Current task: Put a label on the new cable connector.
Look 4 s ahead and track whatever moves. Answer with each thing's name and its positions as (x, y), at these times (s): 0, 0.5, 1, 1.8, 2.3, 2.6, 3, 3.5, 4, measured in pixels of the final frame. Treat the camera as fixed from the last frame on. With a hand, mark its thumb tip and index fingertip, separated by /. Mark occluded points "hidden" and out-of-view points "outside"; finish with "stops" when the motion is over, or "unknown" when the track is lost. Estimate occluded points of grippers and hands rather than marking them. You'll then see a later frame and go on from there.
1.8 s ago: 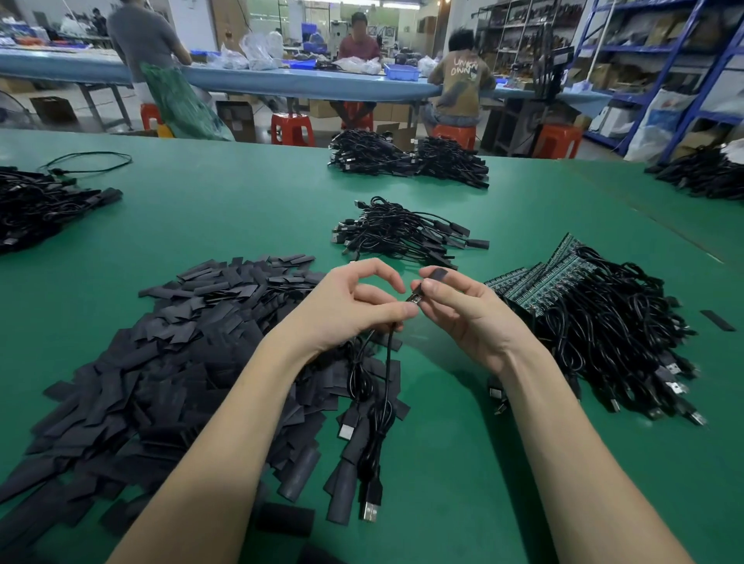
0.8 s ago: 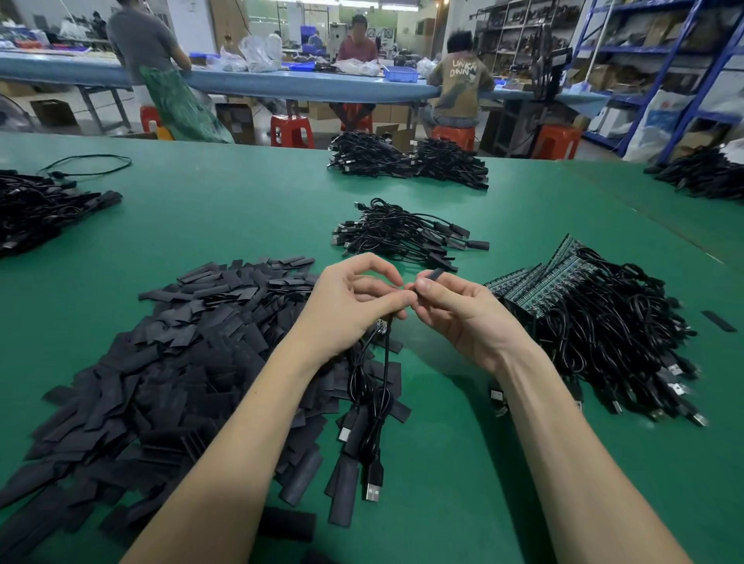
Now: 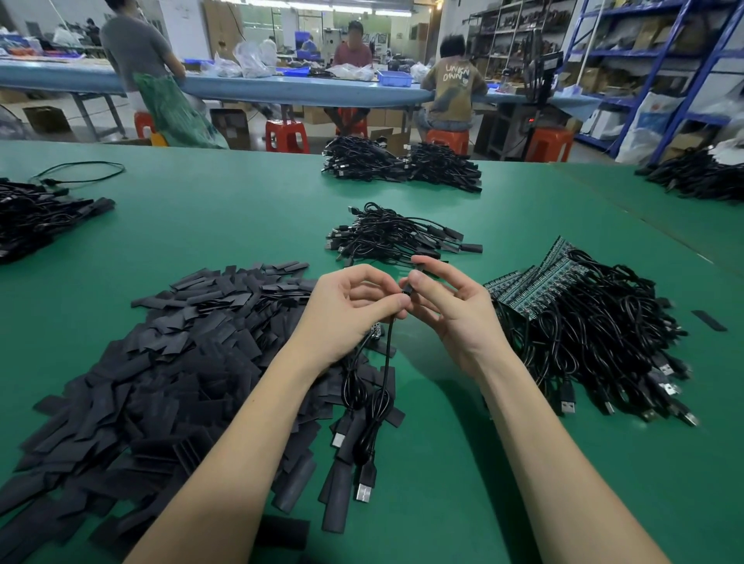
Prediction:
coiled black USB cable: (378, 405) (378, 400) (380, 401) (396, 337) (403, 222) hidden hidden hidden hidden
black heat-shrink sleeve: (418, 280) (411, 280) (415, 279) (443, 241) (444, 213) hidden hidden hidden hidden
coiled black USB cable: (351, 388) (351, 388) (351, 388) (351, 388) (351, 388) (351, 388) (351, 388) (351, 386) (350, 369)
left hand: (407, 303)/(397, 296) (402, 301)/(394, 296) (403, 305)/(394, 298) (420, 301)/(423, 294) (390, 214)/(398, 208) (395, 235)/(398, 215) (375, 301)/(377, 300) (368, 303)/(368, 302) (366, 291)/(366, 285)
right hand: (410, 277)/(410, 261) (404, 280)/(407, 261) (410, 281)/(413, 263) (479, 267)/(468, 270) (432, 284)/(414, 300) (428, 290)/(414, 302) (393, 306)/(394, 319) (372, 321)/(373, 311) (382, 297)/(379, 293)

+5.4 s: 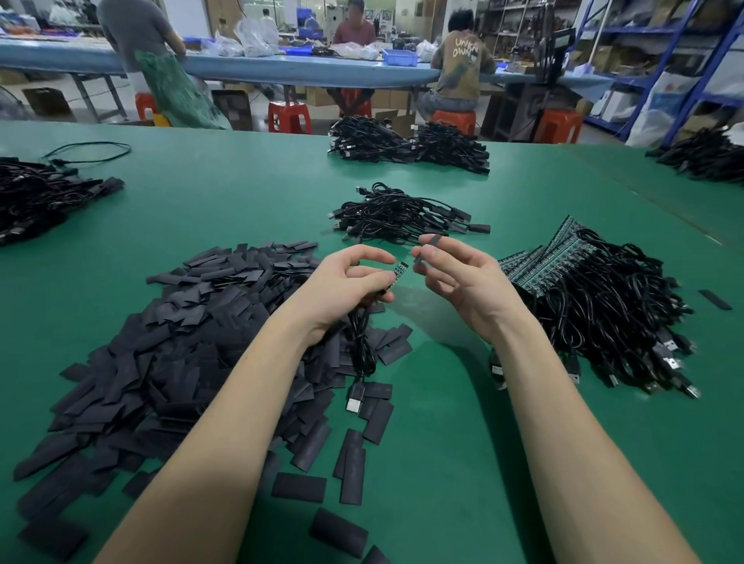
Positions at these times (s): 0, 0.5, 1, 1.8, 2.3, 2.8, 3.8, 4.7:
coiled black USB cable: (362, 343) (362, 339) (363, 340) (359, 346) (358, 345) (366, 331) (372, 328) (388, 322)
black heat-shrink sleeve: (428, 248) (432, 243) (428, 251) (425, 268) (421, 270) (438, 256) (428, 263) (418, 259)
left hand: (393, 276)/(395, 263) (394, 273)/(396, 259) (396, 278)/(399, 261) (395, 287)/(399, 272) (392, 283)/(392, 270) (408, 280)/(401, 272) (410, 281)/(407, 275) (411, 275)/(404, 266)
right hand: (423, 252)/(418, 240) (425, 251)/(422, 238) (422, 259)/(418, 244) (423, 281)/(421, 264) (416, 281)/(413, 264) (431, 262)/(430, 252) (422, 266)/(415, 258) (416, 260)/(412, 240)

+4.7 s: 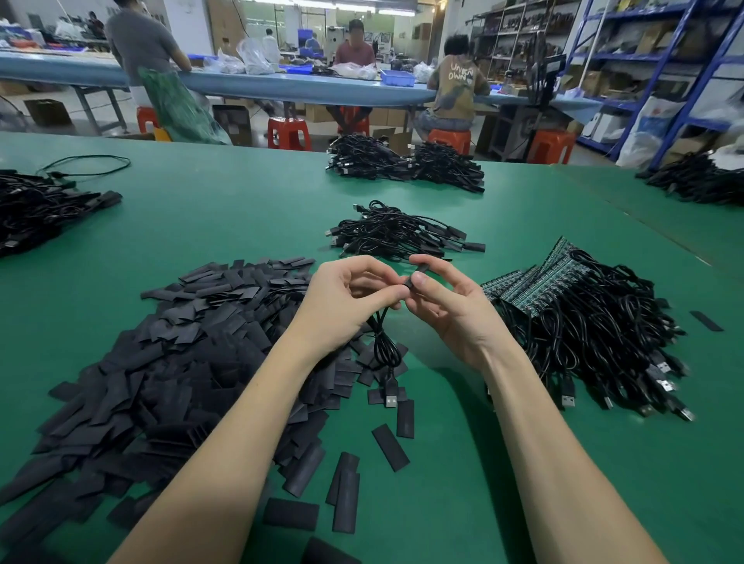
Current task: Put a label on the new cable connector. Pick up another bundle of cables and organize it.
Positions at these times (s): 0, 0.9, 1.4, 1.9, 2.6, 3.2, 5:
coiled black USB cable: (384, 342) (385, 338) (385, 340) (400, 327) (416, 289) hidden hidden
black heat-shrink sleeve: (414, 279) (410, 269) (408, 276) (416, 265) (469, 257) hidden hidden
left hand: (407, 294)/(400, 286) (401, 288)/(395, 282) (400, 293)/(394, 285) (406, 310)/(385, 285) (406, 290)/(402, 280) (387, 226)/(389, 220) (499, 260)/(499, 262)
right hand: (412, 280)/(408, 260) (408, 269)/(409, 248) (408, 271)/(410, 251) (414, 269)/(419, 246) (469, 255)/(482, 251) (434, 278)/(437, 274) (481, 281)/(470, 278)

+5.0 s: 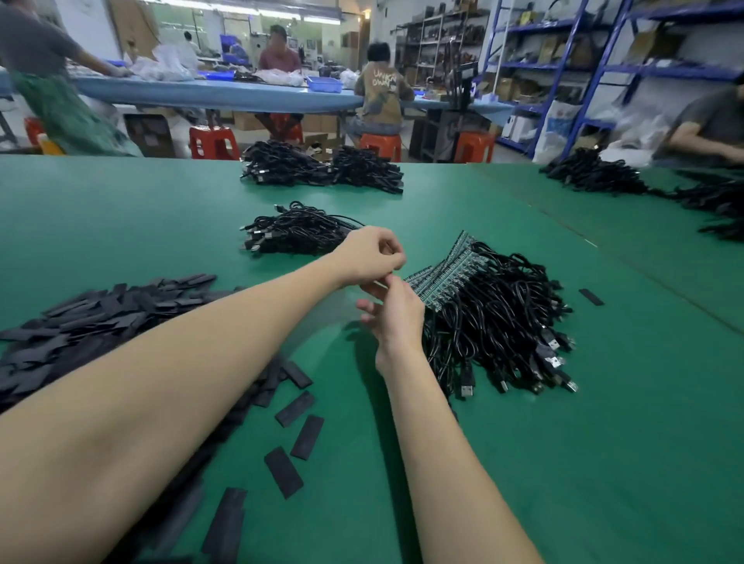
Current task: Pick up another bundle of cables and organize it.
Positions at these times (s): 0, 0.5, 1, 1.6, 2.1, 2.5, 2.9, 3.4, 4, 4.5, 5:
circuit board strip with bundle of USB cables: (456, 308) (462, 306) (455, 295) (401, 306) (377, 328) (361, 338) (342, 332) (343, 358) (347, 359) (349, 360) (354, 360)
left hand: (401, 260)/(402, 262) (456, 266)/(442, 272) (426, 255)/(427, 259) (380, 248)/(388, 244) (387, 254)/(390, 258) (402, 285)/(381, 284) (368, 275)/(363, 265) (399, 290)/(395, 270) (431, 269)/(413, 286) (435, 268)/(426, 273) (442, 291)/(439, 286)

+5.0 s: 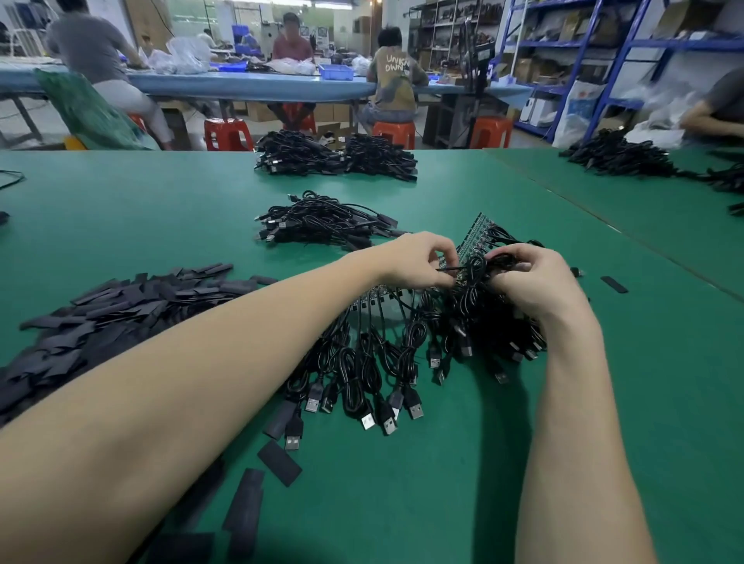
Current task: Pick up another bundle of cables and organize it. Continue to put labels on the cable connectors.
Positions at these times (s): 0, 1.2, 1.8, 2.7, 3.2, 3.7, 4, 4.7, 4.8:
circuit board strip with bundle of USB cables: (366, 349) (359, 350) (338, 356) (310, 390) (301, 384) (297, 397) (295, 405) (282, 423) (282, 423)
coiled black USB cable: hidden hidden hidden (401, 317) (398, 363) (397, 380) (397, 387) (380, 381) (373, 379)
left hand: (456, 280)/(453, 275) (416, 267)/(415, 264) (393, 261)/(356, 273) (350, 300)/(325, 305) (337, 277)/(324, 290) (335, 294)/(332, 299) (336, 299)/(335, 303) (304, 259)/(319, 259) (298, 270)/(309, 267)
right hand: (495, 283)/(482, 262) (451, 267)/(458, 255) (444, 297)/(435, 293) (398, 283)/(399, 282) (347, 275)/(351, 280) (335, 296)/(334, 293) (334, 301)/(330, 299) (305, 256)/(308, 252) (298, 262)/(301, 259)

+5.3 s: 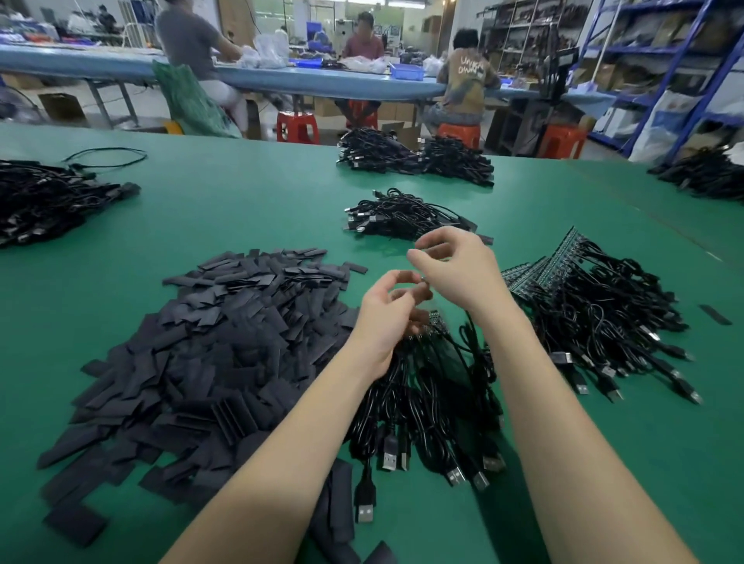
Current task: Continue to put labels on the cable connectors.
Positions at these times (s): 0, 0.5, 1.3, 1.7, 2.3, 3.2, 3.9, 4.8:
coiled black USB cable: (474, 355) (477, 357) (480, 361) (461, 344) (466, 343) (457, 343) (438, 350) (423, 336)
black heat-shrink sleeve: hidden hidden (428, 265) (432, 271) (457, 254) (461, 252) (451, 262) (444, 253)
left hand: (423, 290)/(423, 283) (412, 315)/(416, 293) (410, 292)/(412, 281) (414, 286)/(399, 285) (428, 285)/(420, 283) (428, 291)/(427, 284) (415, 286)/(415, 280) (423, 272)/(424, 265)
right hand: (413, 249)/(414, 246) (343, 319)/(360, 304) (428, 256)/(427, 255) (432, 260)/(429, 260) (454, 252)/(448, 246) (451, 256)/(452, 246) (445, 268)/(441, 256) (438, 250)/(431, 251)

